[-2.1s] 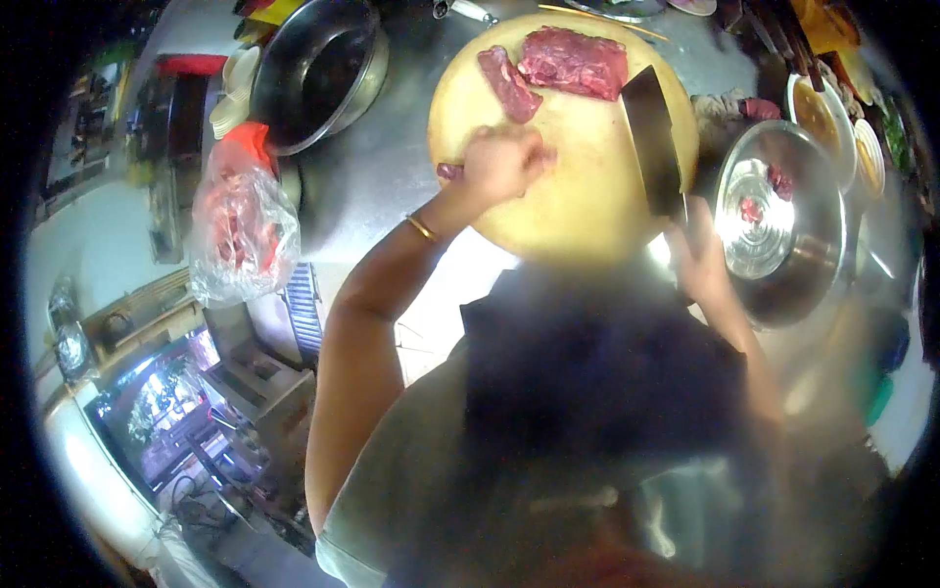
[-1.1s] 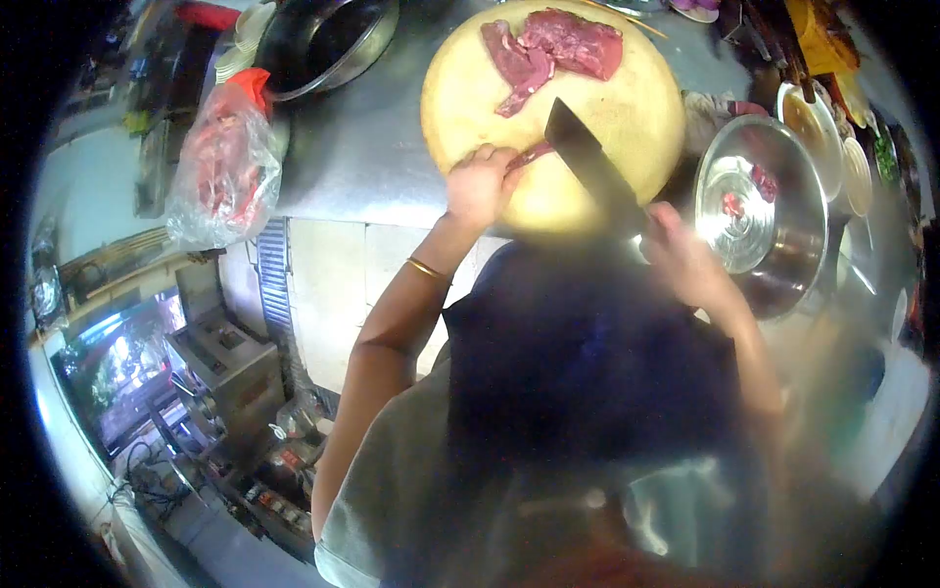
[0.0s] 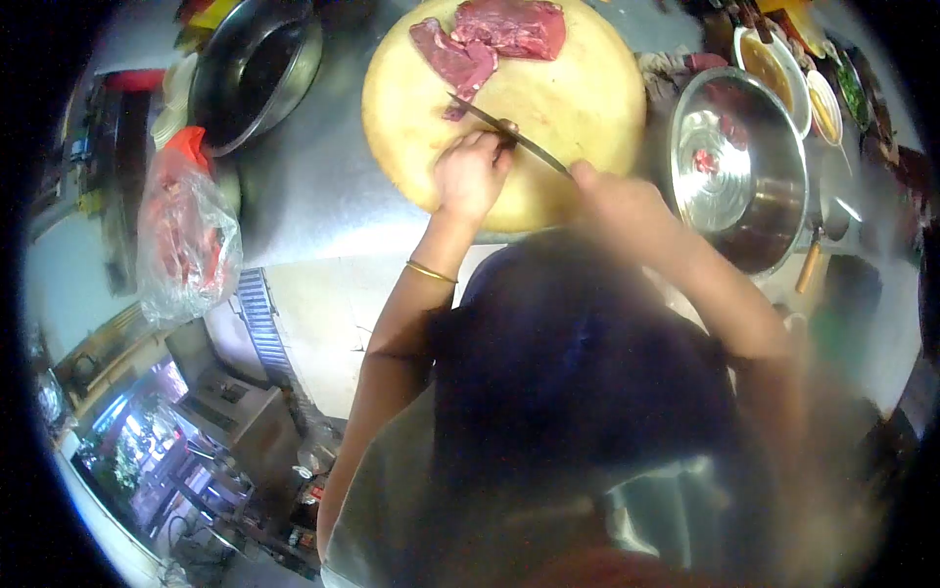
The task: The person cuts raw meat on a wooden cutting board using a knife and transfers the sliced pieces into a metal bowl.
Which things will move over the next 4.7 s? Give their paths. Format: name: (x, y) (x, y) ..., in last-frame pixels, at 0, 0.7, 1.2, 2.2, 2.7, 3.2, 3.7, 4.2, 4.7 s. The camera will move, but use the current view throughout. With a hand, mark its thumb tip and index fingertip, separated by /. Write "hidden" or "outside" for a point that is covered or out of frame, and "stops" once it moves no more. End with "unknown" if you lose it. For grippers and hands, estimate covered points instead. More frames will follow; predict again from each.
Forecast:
steel cleaver: (511, 135) (537, 171) (510, 145) (485, 148) (520, 183) (472, 156) (473, 171) (475, 185) (531, 203)
short dark strip of raw meat: (505, 135) (503, 149) (500, 156) (487, 167) (479, 174) hidden hidden hidden hidden
left hand: (505, 151)/(497, 149) (498, 162)/(495, 156) (498, 164)/(495, 157) (488, 172)/(486, 163) (480, 181)/(471, 175) (484, 182)/(476, 176) (479, 187)/(466, 173) (474, 191)/(470, 189) (477, 205)/(468, 200)
right hand: (590, 204)/(587, 184) (615, 255)/(619, 233) (575, 212)/(581, 192) (549, 214)/(556, 193) (593, 265)/(601, 242) (540, 221)/(551, 200) (594, 270)/(598, 245) (543, 240)/(544, 216) (595, 272)/(597, 249)

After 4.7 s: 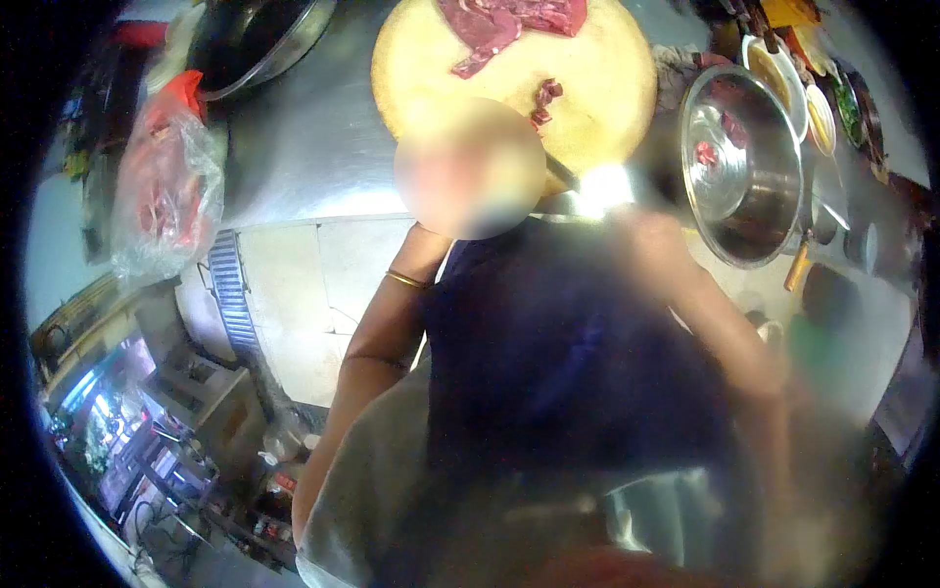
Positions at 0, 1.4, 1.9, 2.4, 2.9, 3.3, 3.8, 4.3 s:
steel cleaver: (546, 162) (587, 122) (773, 131) (816, 175) (610, 72) (541, 90) (527, 92) (514, 82)
thin marbled strip of raw meat: (482, 53) (482, 53) (482, 53) (484, 50) (454, 114) (476, 94) (455, 79) (437, 91)
left hand: (486, 161)/(479, 155) (554, 117)/(520, 76) (765, 124)/(776, 109) (480, 68)/(457, 59) (425, 144)/(413, 128) (471, 113)/(471, 94) (458, 77)/(443, 59) (413, 123)/(408, 106)
right hand: (607, 237)/(610, 213) (613, 188)/(612, 182) (733, 230)/(751, 208) (793, 226)/(810, 215) (663, 174)/(666, 156) (595, 172)/(599, 147) (575, 176)/(584, 150) (577, 154)/(579, 130)

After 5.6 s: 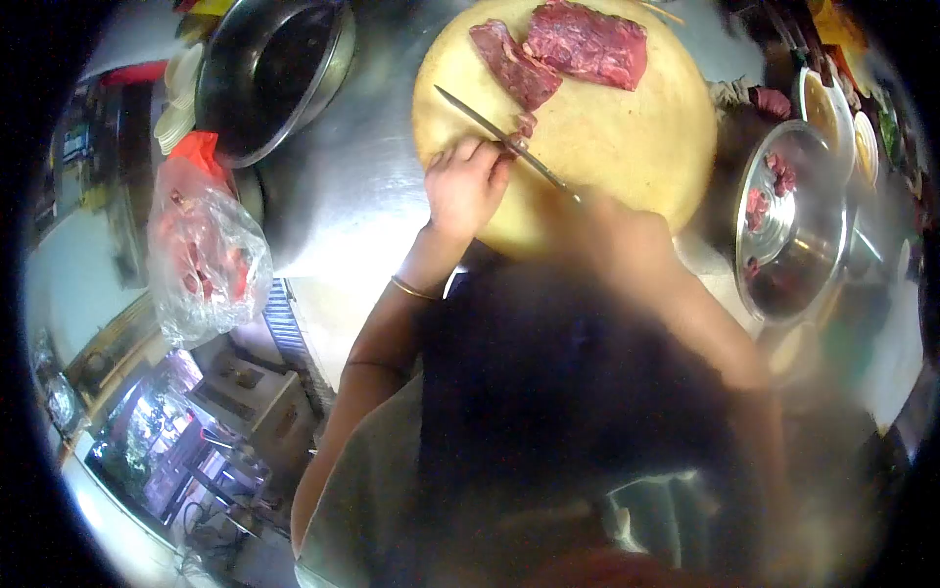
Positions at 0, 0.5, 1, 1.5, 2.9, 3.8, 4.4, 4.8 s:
steel cleaver: (504, 138) (452, 95) (508, 159) (457, 115) (502, 191) (496, 200) (435, 163) (605, 156)
thin marbled strip of raw meat: (514, 143) (504, 145) (500, 163) (498, 180) (471, 206) (456, 221) (449, 232) hidden
left hand: (504, 162)/(500, 156) (502, 163)/(500, 156) (498, 174)/(492, 170) (493, 171)/(491, 162) (475, 193)/(469, 188) (464, 207)/(462, 200) (461, 213)/(457, 204) (463, 172)/(461, 149)
right hand: (580, 231)/(586, 207) (518, 172)/(522, 143) (573, 245)/(582, 228) (513, 182)/(522, 156) (568, 270)/(578, 250) (564, 285)/(572, 261) (494, 219)/(502, 191) (624, 245)/(621, 230)

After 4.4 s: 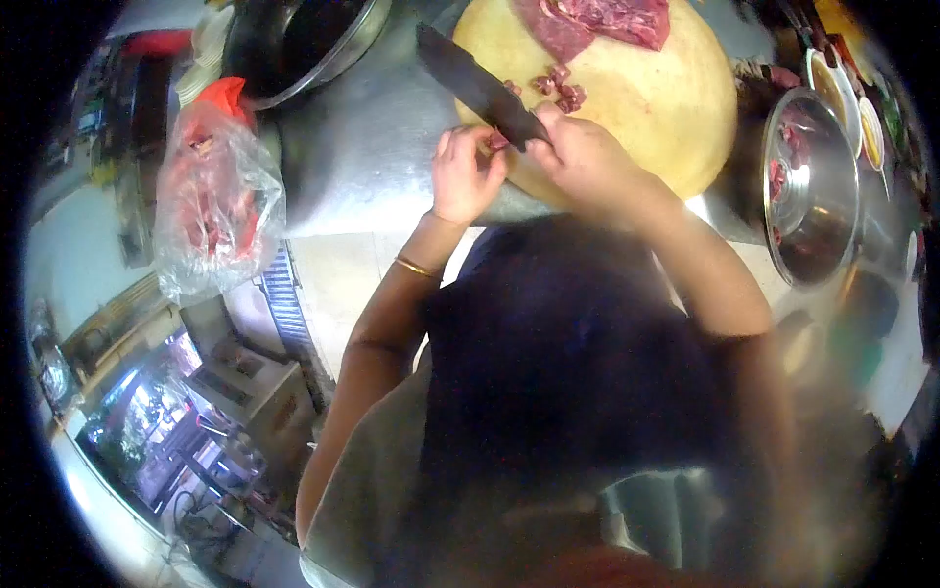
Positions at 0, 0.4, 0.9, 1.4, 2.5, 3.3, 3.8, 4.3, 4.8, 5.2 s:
steel cleaver: (477, 88) (639, 98) (587, 132) (830, 206) (740, 150) (737, 136) (719, 125) (710, 124) stops
flat slice of raw meat: (552, 26) (552, 26) (552, 26) (552, 26) (539, 28) (609, 81) (567, 88) (569, 92) (553, 135) (574, 55)
left hand: (496, 151)/(493, 140) (500, 110)/(499, 88) (574, 90)/(554, 69) (793, 133)/(801, 129) (504, 2)/(525, 4) (577, 52)/(587, 53) (589, 126)/(578, 77) (575, 77)/(581, 44) (547, 150)/(560, 127) (555, 73)/(565, 53)
right hand: (535, 146)/(542, 120) (661, 182)/(656, 171) (605, 206)/(609, 196) (790, 286)/(803, 267) (744, 223)/(746, 214) (744, 212)/(747, 199) (736, 214)/(742, 195) stops

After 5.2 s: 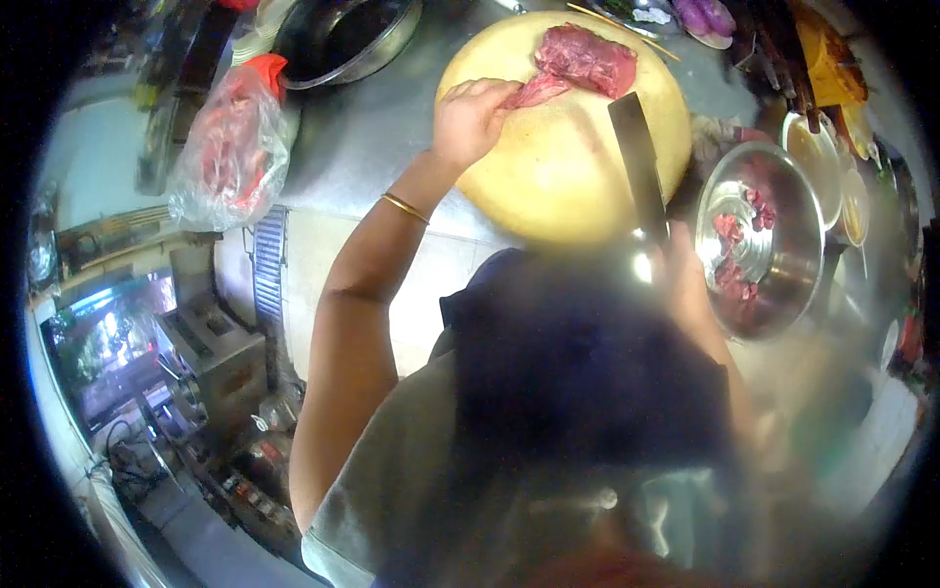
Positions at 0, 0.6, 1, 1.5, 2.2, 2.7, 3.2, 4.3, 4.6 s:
steel cleaver: (637, 162) (633, 157) (535, 139) (515, 134) (514, 132) (539, 137) (607, 126) (504, 95) (549, 119)
flat slice of raw meat: (529, 93) (523, 137) (520, 138) (519, 134) (518, 138) (521, 146) hidden hidden (514, 140)
left hand: (506, 105)/(517, 89) (527, 201)/(537, 151) (527, 180)/(532, 159) (528, 182)/(530, 160) (526, 188)/(532, 159) (518, 178)/(519, 147) (530, 144)/(522, 132) (524, 138)/(522, 128) (514, 147)/(506, 135)
right hand: (655, 245)/(664, 227) (653, 238)/(661, 220) (595, 205)/(601, 183) (587, 197)/(591, 182) (578, 188)/(579, 172) (591, 189)/(595, 164) (634, 223)/(644, 205) (548, 151)/(557, 134) (589, 182)/(599, 164)

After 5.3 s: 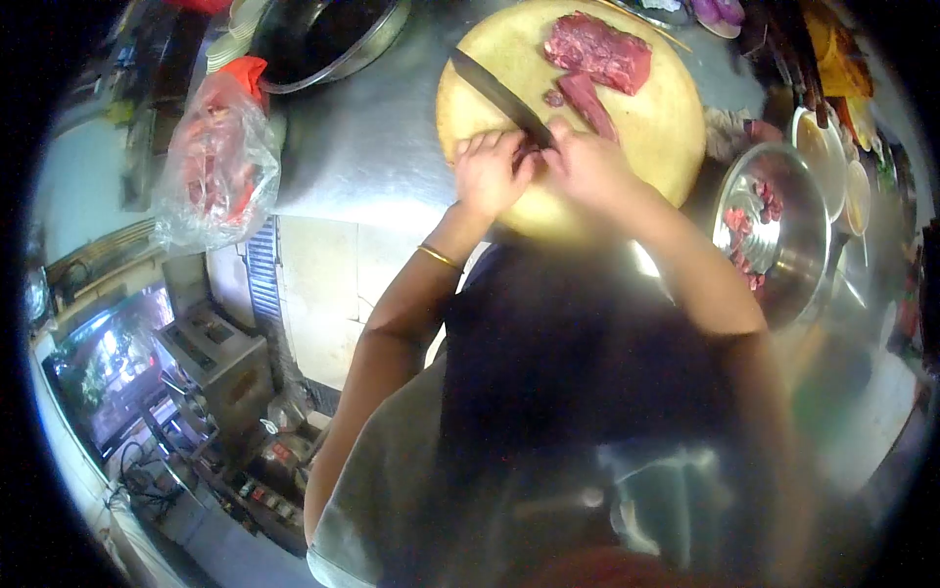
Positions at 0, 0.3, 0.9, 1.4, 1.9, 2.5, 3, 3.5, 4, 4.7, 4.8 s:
steel cleaver: (502, 98) (557, 138) (500, 122) (518, 153) (560, 167) (525, 173) (587, 194) (722, 233) (789, 317) (800, 313) (797, 285)
flat slice of raw meat: (524, 151) (520, 156) (514, 163) (513, 170) (511, 174) (503, 183) hidden hidden hidden hidden hidden
thick pink strip of raw meat: (587, 106) (587, 106) (587, 106) (587, 106) (587, 106) (587, 106) (587, 106) (587, 106) (621, 103) (591, 122) (577, 109)
left hand: (524, 154)/(519, 139) (516, 163)/(510, 148) (513, 165)/(509, 157) (516, 167)/(509, 165) (515, 177)/(510, 167) (512, 178)/(505, 176) (510, 174)/(506, 153) (566, 153)/(550, 143) (689, 139)/(685, 133) (595, 133)/(601, 113) (578, 120)/(579, 102)
right hand: (549, 156)/(556, 134) (604, 211)/(613, 191) (553, 178)/(555, 149) (576, 219)/(584, 200) (614, 231)/(616, 200) (578, 234)/(587, 214) (641, 268)/(643, 245) (709, 313)/(714, 300) (744, 365)/(741, 367) (753, 358)/(754, 353) (753, 342)/(761, 328)

